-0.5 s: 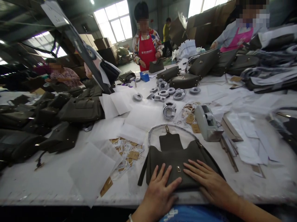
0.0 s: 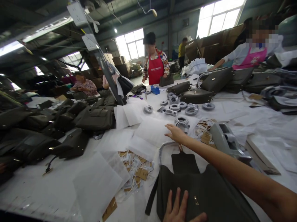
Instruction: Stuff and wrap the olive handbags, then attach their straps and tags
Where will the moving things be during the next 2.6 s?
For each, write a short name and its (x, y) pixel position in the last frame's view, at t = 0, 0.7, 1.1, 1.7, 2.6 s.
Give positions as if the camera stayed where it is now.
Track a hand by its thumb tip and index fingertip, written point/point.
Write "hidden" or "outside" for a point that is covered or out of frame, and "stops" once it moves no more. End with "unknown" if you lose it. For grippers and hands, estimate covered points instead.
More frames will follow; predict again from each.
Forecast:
thin white foam sheet: (153, 131) (155, 131) (191, 193) (192, 197) (193, 193)
left hand: outside/(191, 199) outside/(203, 213) outside/(197, 215) outside/(197, 215) (197, 216)/(195, 193)
right hand: (166, 135)/(164, 128) (180, 149)/(172, 145) (206, 214)/(204, 206) (208, 221)/(191, 193) (210, 221)/(194, 188)

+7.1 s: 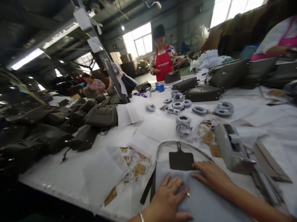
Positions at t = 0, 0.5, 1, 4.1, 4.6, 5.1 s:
olive handbag with gold clasp: (188, 188) (189, 194) (189, 200) (188, 197) stops
thin white foam sheet: (197, 196) (194, 198) (193, 211) stops
folded white foam strip: hidden hidden hidden (189, 192) (175, 188) (182, 200)
left hand: (193, 221)/(190, 190) outside/(190, 193) (186, 221)/(186, 206) (186, 216)/(192, 212) (185, 217)/(194, 216) (183, 220)/(193, 216)
right hand: (194, 174)/(193, 172) (185, 163)/(179, 154) (204, 205)/(185, 196) (228, 192)/(221, 199) (201, 198)/(178, 184) (202, 220)/(186, 202)

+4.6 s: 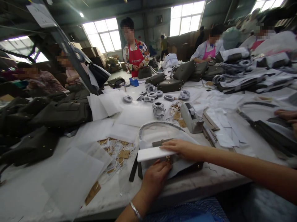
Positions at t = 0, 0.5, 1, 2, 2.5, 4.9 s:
folded white foam strip: (158, 153) (164, 160) (166, 160) (172, 156) (170, 159) (174, 155)
white foam stuffing roll: hidden hidden hidden outside (246, 209) hidden
left hand: (167, 170)/(173, 167) (166, 173)/(172, 167) (173, 167)/(172, 153) (175, 172)/(177, 158) (171, 169)/(179, 157) (184, 159)/(183, 157)
right hand: (176, 152)/(159, 148) (178, 167)/(167, 160) (182, 167)/(167, 160) outside outside/(288, 168) unknown

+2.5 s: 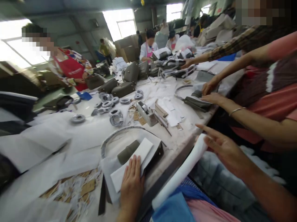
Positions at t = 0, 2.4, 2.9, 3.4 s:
olive handbag with gold clasp: (133, 165) (133, 165) (133, 165) (126, 166)
folded white foam strip: (133, 163) (140, 155) (137, 156) (121, 165)
white foam stuffing roll: (181, 171) hidden hidden (141, 156)
left hand: (138, 171)/(139, 157) (148, 154)/(147, 152) (145, 156)/(145, 154) (136, 169)/(133, 158)

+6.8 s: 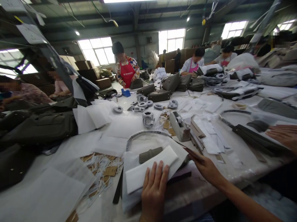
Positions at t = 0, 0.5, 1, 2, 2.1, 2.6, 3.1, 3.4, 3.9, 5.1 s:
olive handbag with gold clasp: (155, 170) (153, 164) stops
folded white foam strip: (152, 168) (160, 173) (159, 175) (153, 163) stops
small clear plastic sleeve: (194, 157) (199, 151) (189, 145) (171, 134) (175, 138) (175, 165) (176, 166) (176, 164) (177, 165) (188, 186)
left hand: (159, 181)/(167, 168) (175, 189)/(178, 175) (176, 190)/(179, 176) (161, 175)/(170, 164) (162, 175)/(169, 164) (165, 174)/(173, 163) (166, 175)/(174, 165) (162, 175)/(174, 165) (177, 172)/(176, 169) (175, 172)/(175, 169)
right hand: (190, 157)/(183, 149) (196, 146)/(190, 143) (163, 142)/(165, 139) (168, 136)/(167, 135) (172, 140)/(170, 139) (188, 175)/(176, 168) (182, 170)/(175, 162) (180, 170)/(177, 167) (186, 173)/(180, 171) (195, 189)/(187, 190)

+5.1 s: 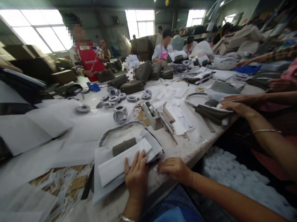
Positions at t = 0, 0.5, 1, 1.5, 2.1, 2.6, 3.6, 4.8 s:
small clear plastic sleeve: (159, 171) (162, 178) (144, 149) (144, 147) (144, 149) (145, 148) (145, 149) (142, 153)
right hand: (164, 172)/(158, 174) (165, 177)/(158, 181) (147, 149)/(147, 151) (146, 152)/(147, 148) (153, 110)/(153, 114) (150, 107)/(151, 110) (162, 126)/(165, 128) (148, 158)/(147, 152)

